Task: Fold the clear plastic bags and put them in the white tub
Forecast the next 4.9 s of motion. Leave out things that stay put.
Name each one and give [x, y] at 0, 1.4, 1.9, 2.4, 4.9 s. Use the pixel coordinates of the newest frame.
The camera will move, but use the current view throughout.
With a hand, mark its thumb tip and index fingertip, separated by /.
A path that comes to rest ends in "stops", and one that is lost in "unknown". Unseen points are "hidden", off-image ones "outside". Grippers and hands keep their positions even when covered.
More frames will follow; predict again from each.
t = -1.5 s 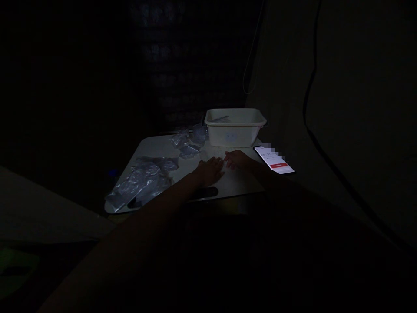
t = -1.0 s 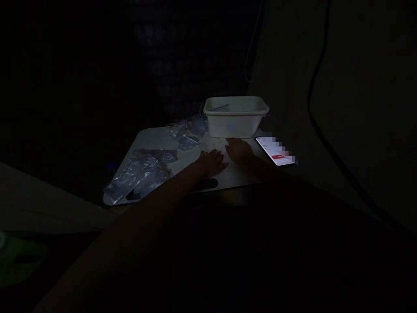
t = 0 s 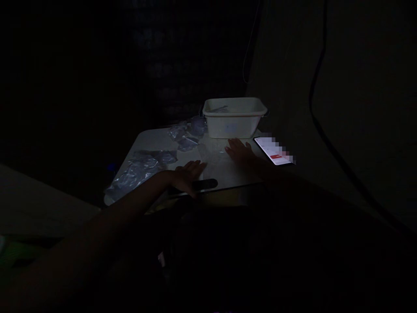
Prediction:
clear plastic bag: [219, 157] [220, 148] [220, 150] [219, 151] [216, 157]
left hand: [198, 197]/[206, 164] [208, 145]/[208, 146] [208, 146]/[206, 155] [207, 160]/[205, 164] [205, 163]/[205, 158]
right hand: [227, 149]/[227, 142] [238, 151]/[232, 149] [235, 149]/[234, 154] unknown

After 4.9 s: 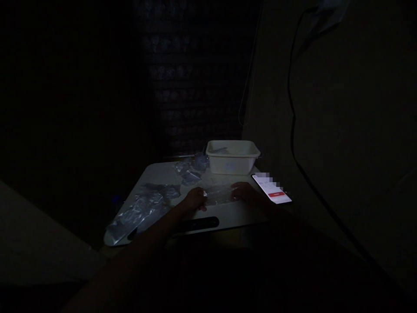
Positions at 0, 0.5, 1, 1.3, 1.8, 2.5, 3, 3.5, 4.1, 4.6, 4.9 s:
clear plastic bag: [218, 193] [218, 192] [221, 193] [220, 193] [213, 197] [213, 196] [215, 197] [217, 197] [215, 189] [215, 191] [222, 184]
left hand: [207, 199]/[208, 194] [205, 198]/[204, 191] [213, 199]/[213, 194] [215, 204]/[209, 192] [216, 204]/[207, 192] [214, 197]/[208, 188] [215, 198]/[206, 188] [216, 199]/[206, 188] [228, 206]/[224, 205] [229, 203]/[228, 206] [212, 177]/[217, 178]

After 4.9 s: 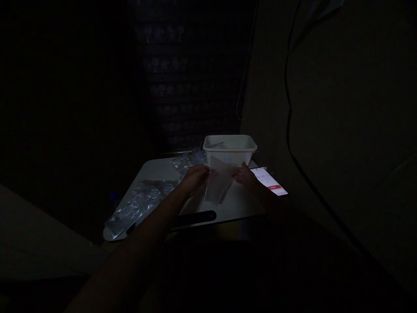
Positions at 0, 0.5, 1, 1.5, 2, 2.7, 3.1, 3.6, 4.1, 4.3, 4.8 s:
clear plastic bag: [220, 178] [210, 189] [211, 191] [209, 188] [214, 186] [217, 188] [220, 191] [214, 195] [216, 193] [218, 192] [221, 190]
left hand: [210, 171]/[214, 172] [201, 173]/[207, 176] [202, 182]/[201, 183] [201, 181]/[202, 181] [202, 184]/[205, 179] [201, 184]/[202, 184] [214, 192]/[212, 183] [215, 198]/[213, 188] stops
right hand: [241, 162]/[228, 170] [223, 177]/[221, 177] [229, 182]/[226, 183] [225, 179]/[223, 180] [229, 181]/[224, 177] [232, 183]/[228, 177] [225, 179]/[220, 174] [210, 197]/[208, 188] [218, 194]/[217, 185] [222, 193]/[222, 184] [237, 193]/[230, 187]

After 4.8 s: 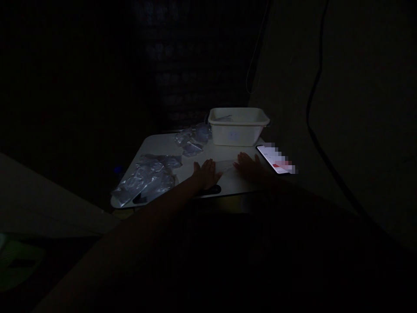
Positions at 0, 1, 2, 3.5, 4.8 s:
clear plastic bag: [225, 167] [220, 166] [210, 158] [217, 160] [214, 172]
left hand: [221, 174]/[215, 163] [216, 167]/[214, 165] unknown
right hand: [240, 170]/[233, 164] [222, 159]/[222, 161] [226, 146]/[220, 156] [221, 156]/[219, 154] [210, 169]/[211, 160]

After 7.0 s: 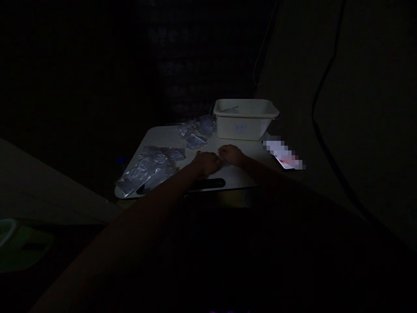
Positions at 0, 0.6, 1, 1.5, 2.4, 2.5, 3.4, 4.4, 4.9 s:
clear plastic bag: [220, 162] [218, 163] [220, 162] [219, 160] [218, 154] [220, 151] [222, 134] [229, 95] [231, 111]
left hand: [223, 160]/[218, 163] [214, 160]/[216, 159] [214, 154]/[214, 156] [213, 151]/[212, 154] [213, 146]/[210, 150] [215, 147]/[211, 150] [211, 144]/[211, 147] [226, 119]/[225, 116] [220, 132]/[221, 129]
right hand: [219, 153]/[217, 156] [218, 156]/[219, 156] [218, 151]/[215, 154] [220, 152]/[218, 154] [220, 149]/[224, 154] [220, 147]/[224, 151] [227, 136]/[228, 138] [238, 106]/[231, 107] [266, 108]/[266, 108]

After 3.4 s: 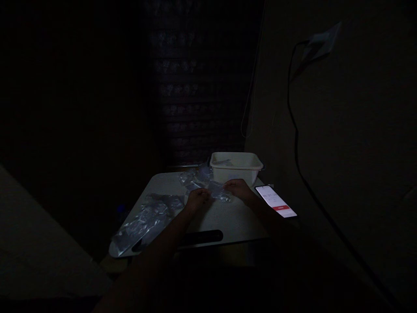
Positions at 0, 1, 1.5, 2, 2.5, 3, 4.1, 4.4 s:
clear plastic bag: [218, 191] [222, 157] [224, 168] [224, 168] [229, 176] [226, 180] [223, 178] [222, 180]
white plastic tub: [235, 168] [235, 168] [236, 168] [235, 173] [232, 180] stops
left hand: [210, 193]/[210, 196] [222, 170]/[221, 166] [218, 181]/[218, 178] [213, 189]/[216, 185] [225, 190]/[226, 173] [219, 196]/[221, 178] [222, 205]/[227, 207] [219, 191]/[220, 197]
right hand: [223, 187]/[225, 188] [232, 159]/[226, 159] [255, 160]/[255, 160] unknown

